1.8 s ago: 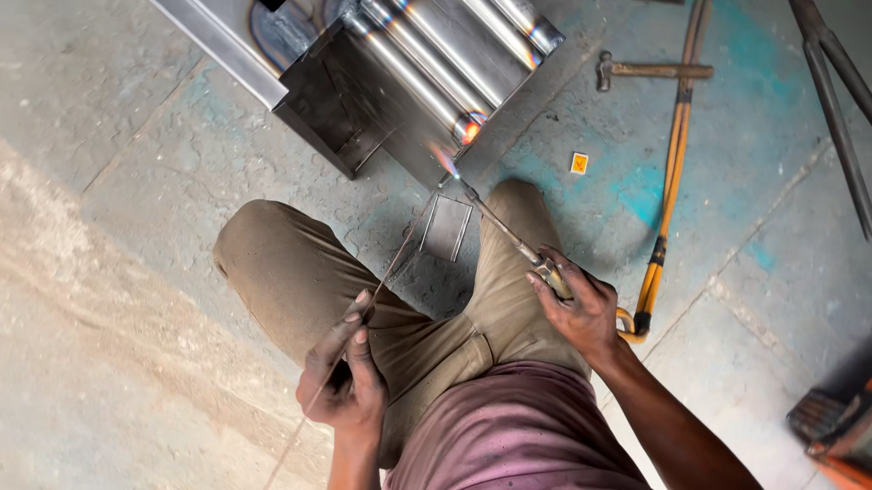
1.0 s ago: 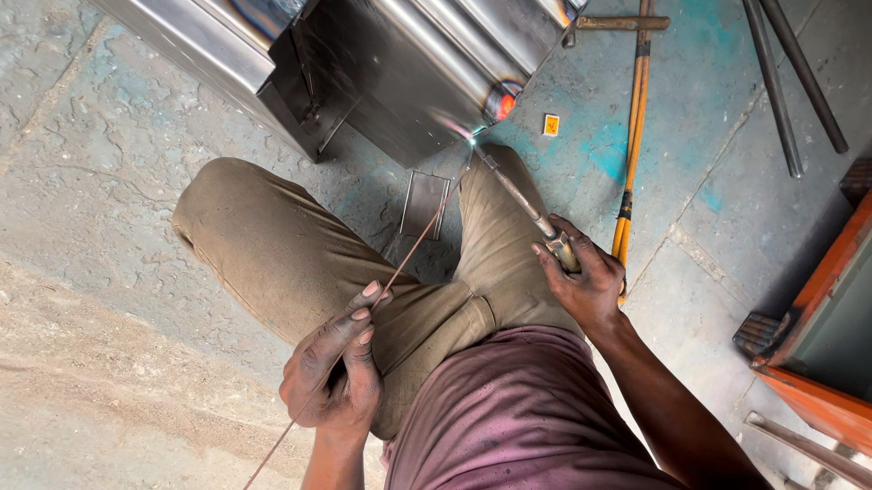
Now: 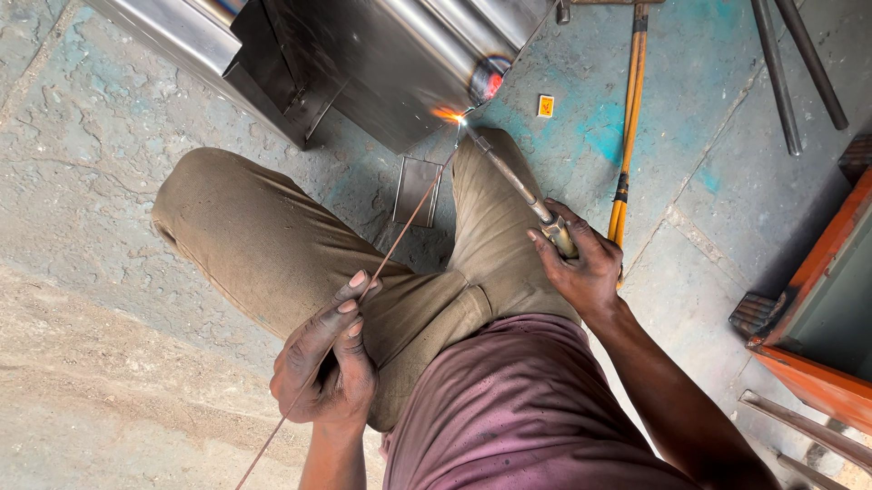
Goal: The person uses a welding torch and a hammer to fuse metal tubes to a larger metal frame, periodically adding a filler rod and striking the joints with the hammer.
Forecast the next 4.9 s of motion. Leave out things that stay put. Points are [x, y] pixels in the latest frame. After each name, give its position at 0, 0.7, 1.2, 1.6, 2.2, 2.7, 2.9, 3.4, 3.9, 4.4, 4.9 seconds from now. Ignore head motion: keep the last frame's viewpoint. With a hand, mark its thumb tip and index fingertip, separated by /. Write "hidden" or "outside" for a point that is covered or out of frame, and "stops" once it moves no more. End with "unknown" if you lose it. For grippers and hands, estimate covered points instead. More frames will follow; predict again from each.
gas welding torch: [541, 211] [541, 213] [542, 213] [542, 214] [541, 215] [540, 218] [541, 217] [531, 302] [529, 213] [532, 212] [552, 206]
thin copper filler rod: [354, 306] [350, 309] [351, 311] [352, 312] [351, 311] [352, 309] [352, 308] [341, 293] [339, 283] [331, 299] [319, 312]
left hand: [350, 311]/[343, 300] [347, 311]/[341, 300] [349, 311]/[341, 300] [354, 309]/[348, 298] [350, 310]/[345, 301] [356, 305]/[345, 299] [352, 306]/[344, 294] [323, 318]/[315, 309] [329, 307]/[318, 297] [333, 300]/[325, 287] [341, 281]/[341, 268]
right hand: [533, 231]/[549, 200] [532, 233]/[549, 199] [535, 233]/[551, 202] [532, 231]/[548, 198] [530, 232]/[548, 199] [530, 235]/[546, 200] [530, 235]/[547, 200] [571, 307]/[590, 244] [531, 238]/[547, 207] [528, 233]/[543, 200] [538, 231]/[556, 201]

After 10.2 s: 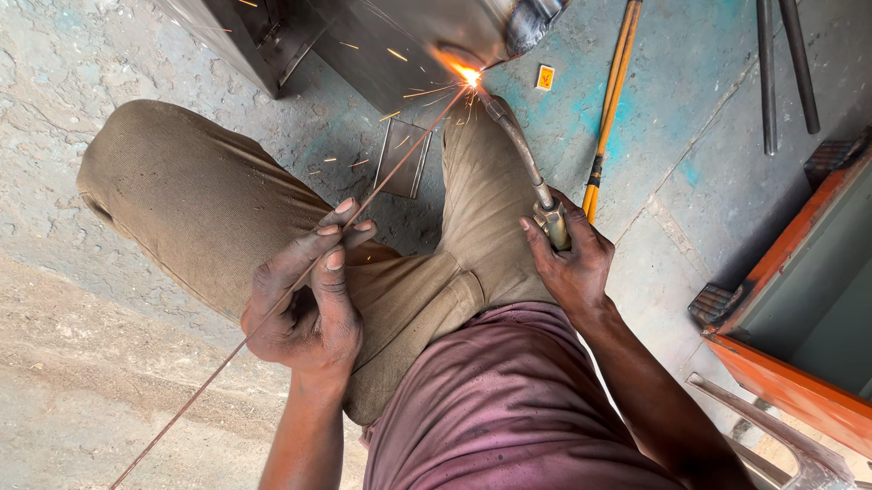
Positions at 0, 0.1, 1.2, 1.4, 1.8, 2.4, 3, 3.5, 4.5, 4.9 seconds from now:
gas welding torch: [544, 196] [542, 195] [544, 195] [542, 194] [542, 195] [540, 196] [534, 196] [605, 151] [447, 370] outside
thin copper filler rod: [296, 284] [295, 286] [297, 289] [297, 289] [298, 286] [292, 286] [318, 305] [449, 242] [463, 271] [468, 284]
wooden-handled hammer: outside outside outside outside outside outside outside outside outside [615, 74]
left hand: [330, 246]/[324, 236] [331, 246]/[324, 235] [331, 245]/[327, 234] [334, 247]/[328, 234] [335, 241]/[330, 230] [314, 262]/[300, 243] [340, 282]/[340, 260] [595, 186]/[584, 150] [428, 285]/[453, 250] [448, 323]/[463, 272]
right hand: [525, 219]/[551, 184] [525, 219]/[550, 184] [524, 217]/[548, 185] [524, 218]/[548, 185] [523, 218]/[547, 185] [522, 220]/[546, 183] [524, 225]/[548, 192] [588, 201]/[617, 162] outside [594, 54]/[599, 21]

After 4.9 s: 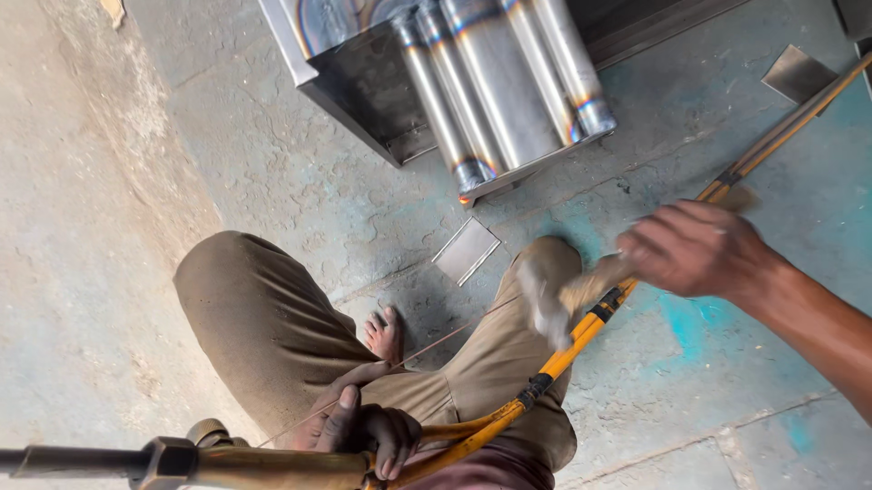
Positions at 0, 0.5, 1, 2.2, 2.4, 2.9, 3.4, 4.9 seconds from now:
gas welding torch: [157, 464] [154, 460] [170, 422] [363, 292] [600, 301] [776, 294] [704, 249] [699, 257]
thin copper filler rod: [375, 377] [361, 378] [358, 371] [450, 334] [530, 345] [175, 283] [206, 251] [204, 261]
wooden-handled hammer: [606, 276] [543, 224] [651, 162] outside [750, 8] stops
left hand: [334, 397]/[376, 365] [327, 402]/[369, 375] [335, 384]/[382, 363] [465, 333]/[499, 325] [560, 351]/[575, 344] [267, 262]/[281, 239] [338, 223]/[342, 198] [349, 228]/[354, 204]
right hand: [606, 251]/[617, 226] [564, 205]/[580, 191] [627, 221]/[649, 191] outside [659, 359]/[712, 284] [757, 365]/[774, 350] [699, 326]/[736, 289] [687, 332]/[718, 313]

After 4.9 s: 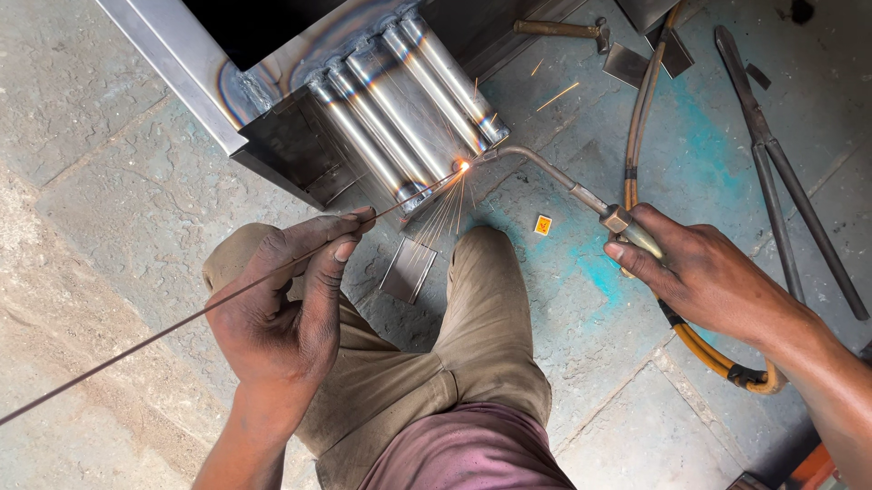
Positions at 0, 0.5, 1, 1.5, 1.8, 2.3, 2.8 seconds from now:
gas welding torch: [593, 201] [591, 203] [591, 204] [590, 204] [591, 202] [591, 205] [661, 195]
thin copper filler rod: [238, 291] [239, 291] [238, 294] [234, 289] [235, 289] [212, 289] [163, 330]
left hand: [348, 236]/[348, 216] [348, 235]/[345, 217] [350, 236]/[347, 219] [350, 234]/[346, 213] [349, 232]/[346, 214] [243, 254]/[241, 242] [166, 316]/[182, 299]
right hand: [602, 256]/[617, 238] [602, 257]/[616, 239] [601, 259]/[616, 245] [601, 259]/[617, 244] [603, 259]/[617, 239] [603, 258]/[617, 249] [661, 241]/[666, 232]

